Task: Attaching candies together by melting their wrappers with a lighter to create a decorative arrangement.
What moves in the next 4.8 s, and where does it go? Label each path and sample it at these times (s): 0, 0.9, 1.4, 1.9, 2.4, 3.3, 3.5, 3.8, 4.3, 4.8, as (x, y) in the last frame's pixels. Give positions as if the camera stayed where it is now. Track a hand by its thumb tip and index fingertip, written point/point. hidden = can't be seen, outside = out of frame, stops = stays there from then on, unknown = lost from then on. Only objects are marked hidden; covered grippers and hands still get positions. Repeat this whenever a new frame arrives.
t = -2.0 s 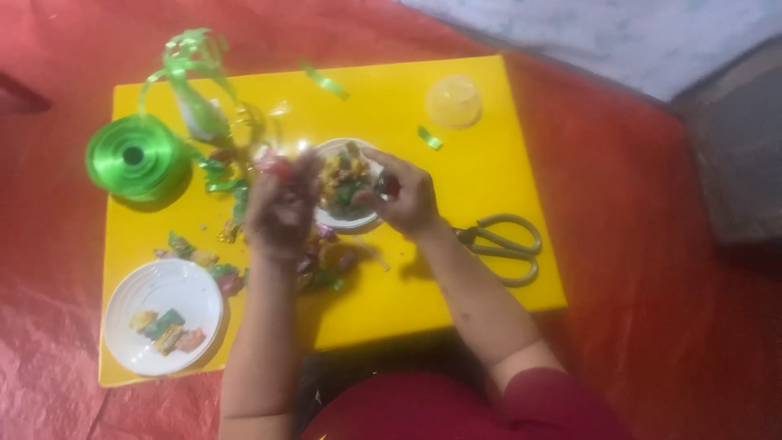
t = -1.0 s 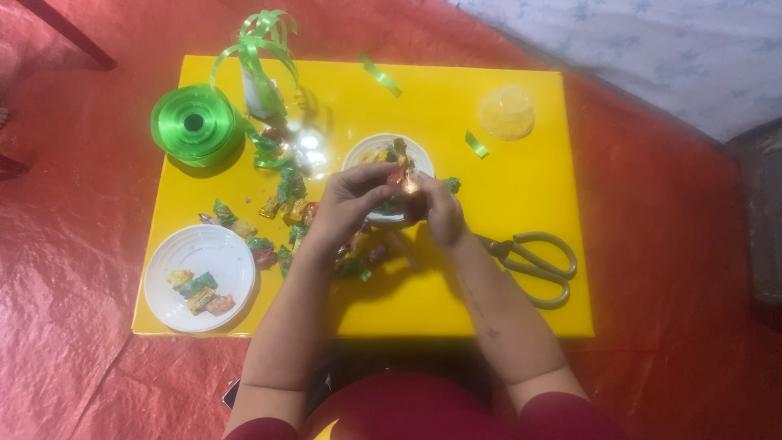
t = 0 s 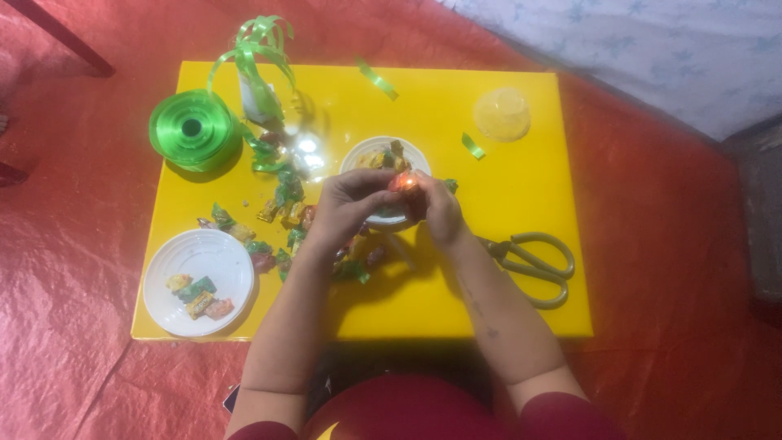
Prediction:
red lighter: (415, 202) (414, 202) (442, 185) (438, 186) (429, 188) stops
red wrapped candy: (400, 183) (398, 182) (401, 170) (420, 190) (414, 196) stops
left hand: (398, 195)/(398, 174) (398, 196)/(397, 176) (403, 188)/(396, 170) (400, 190)/(378, 150) (409, 208)/(385, 144) stops
right hand: (411, 168)/(386, 187) (413, 164)/(393, 192) (402, 177)/(406, 170) (424, 185)/(416, 184) (414, 196)/(400, 192) (419, 198)/(414, 189) (422, 196)/(419, 192) (421, 196)/(417, 192) stops

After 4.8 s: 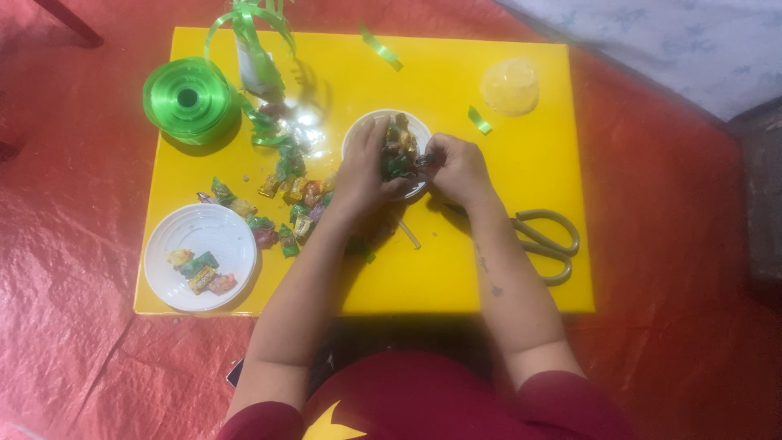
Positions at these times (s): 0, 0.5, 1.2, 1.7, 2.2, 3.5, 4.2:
red lighter: (431, 159) (436, 157) (435, 154) (476, 130) (475, 130) (470, 140) (424, 183)
green wrapped candy: hidden hidden hidden hidden hidden (299, 119) (386, 149)
left hand: (410, 180)/(389, 119) (412, 181)/(390, 118) (412, 182)/(390, 118) (416, 172)/(370, 107) (281, 154)/(268, 152) (319, 130)/(314, 112) (407, 159)/(401, 143)
right hand: (422, 169)/(422, 163) (427, 170)/(426, 162) (419, 171)/(425, 164) (447, 132)/(466, 137) (450, 125)/(467, 139) (443, 129)/(458, 142) (387, 176)/(393, 147)

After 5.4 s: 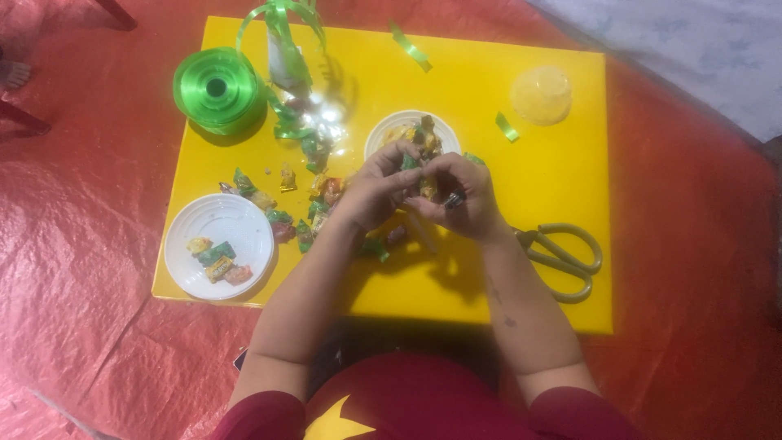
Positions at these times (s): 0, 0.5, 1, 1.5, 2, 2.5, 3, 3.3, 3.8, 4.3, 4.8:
red lighter: (453, 200) (476, 201) (495, 162) (486, 175) (462, 184) (482, 178) (482, 183) (491, 172) (478, 184) (537, 147) (508, 138)
green wrapped candy: (411, 163) (417, 179) (435, 172) (419, 154) (425, 161) (429, 178) (426, 196) (430, 182) (432, 170) (405, 162) (322, 129)
yellow wrapped candy: (428, 188) (440, 179) (453, 171) (435, 147) (437, 166) (436, 173) (431, 185) (442, 172) (446, 163) (506, 142) (467, 151)
left hand: (419, 174)/(419, 157) (426, 185)/(426, 171) (434, 181)/(431, 143) (428, 164)/(434, 156) (425, 162)/(431, 175) (429, 185)/(436, 191) (424, 196)/(429, 199) (434, 189)/(439, 187) (432, 182)/(440, 173) (397, 159)/(405, 159) (328, 133)/(329, 133)
right hand: (410, 199)/(420, 177) (417, 209)/(430, 192) (461, 153)/(449, 173) (437, 165)/(456, 137) (424, 174)/(430, 152) (434, 175)/(427, 179) (439, 186)/(432, 186) (453, 173)/(445, 169) (439, 162)/(435, 159) (521, 133)/(491, 137) (481, 131)/(458, 126)

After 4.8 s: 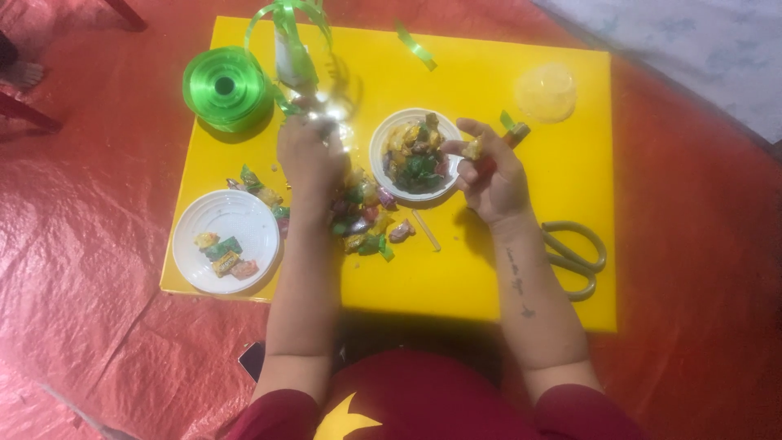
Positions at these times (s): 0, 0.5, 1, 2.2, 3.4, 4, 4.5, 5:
red lighter: (513, 136) (418, 199) (416, 208) (484, 181) (504, 182) (454, 199) (533, 139) (522, 134)
green wrapped candy: (328, 127) (350, 119) (354, 129) (431, 160) (455, 143) (415, 156) (372, 131) (359, 124)
left hand: (333, 131)/(335, 131) (344, 108)/(351, 113) (359, 119)/(362, 121) (427, 169)/(430, 148) (437, 179)/(442, 166) (419, 160)/(425, 144) (375, 137)/(378, 137) (378, 130)/(381, 112)
right hand: (486, 128)/(462, 124) (383, 207)/(380, 188) (381, 210)/(384, 191) (445, 155)/(430, 168) (466, 147)/(462, 141) (412, 179)/(426, 170) (499, 120)/(524, 106) (490, 137)/(509, 123)

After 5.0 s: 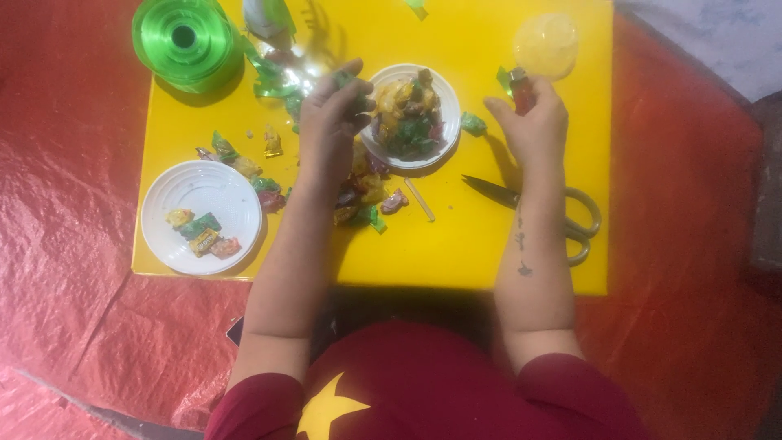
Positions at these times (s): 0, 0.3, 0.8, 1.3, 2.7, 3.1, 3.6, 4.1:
red lighter: (522, 92) (487, 108) (510, 86) (538, 78) (502, 85) (493, 93) stops
red wrapped candy: (435, 131) (435, 131) (435, 131) (435, 131) (435, 131) (435, 131) (432, 139) (421, 147)
green wrapped candy: (343, 81) (341, 76) (330, 72) (330, 69) hidden hidden hidden hidden
green wrapped candy: (473, 123) (470, 119) (484, 98) (512, 86) (480, 85) (472, 97) stops
left hand: (365, 88)/(368, 67) (366, 80)/(357, 57) (345, 71)/(337, 49) (347, 70)/(339, 48) (372, 129)/(354, 129) (361, 130)/(356, 130) (357, 130)/(359, 127) (355, 126)/(352, 117)
right hand: (487, 96)/(507, 79) (463, 126)/(473, 105) (486, 91)/(476, 101) (513, 84)/(505, 80) (474, 88)/(478, 80) (469, 101)/(473, 86) (466, 99)/(471, 83) (474, 97)/(484, 82)

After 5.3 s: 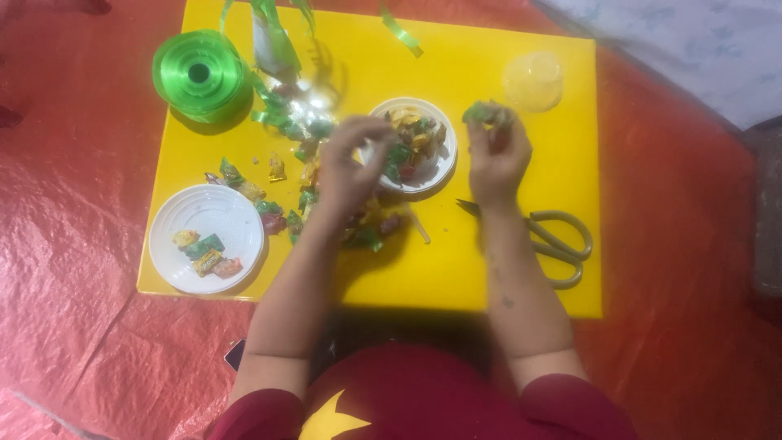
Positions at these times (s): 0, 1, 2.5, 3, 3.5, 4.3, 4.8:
red lighter: (499, 126) (473, 164) (445, 160) (432, 172) stops
green wrapped candy: (480, 114) (395, 142) (397, 139) (403, 146) (412, 154) stops
left hand: (392, 139)/(392, 129) (384, 142)/(402, 142) (402, 156)/(402, 133) (401, 166)/(407, 143) (411, 169)/(413, 149) stops
right hand: (472, 113)/(477, 120) (452, 159)/(451, 147) (457, 143)/(434, 171) (444, 151)/(417, 179) (436, 147)/(415, 173) stops

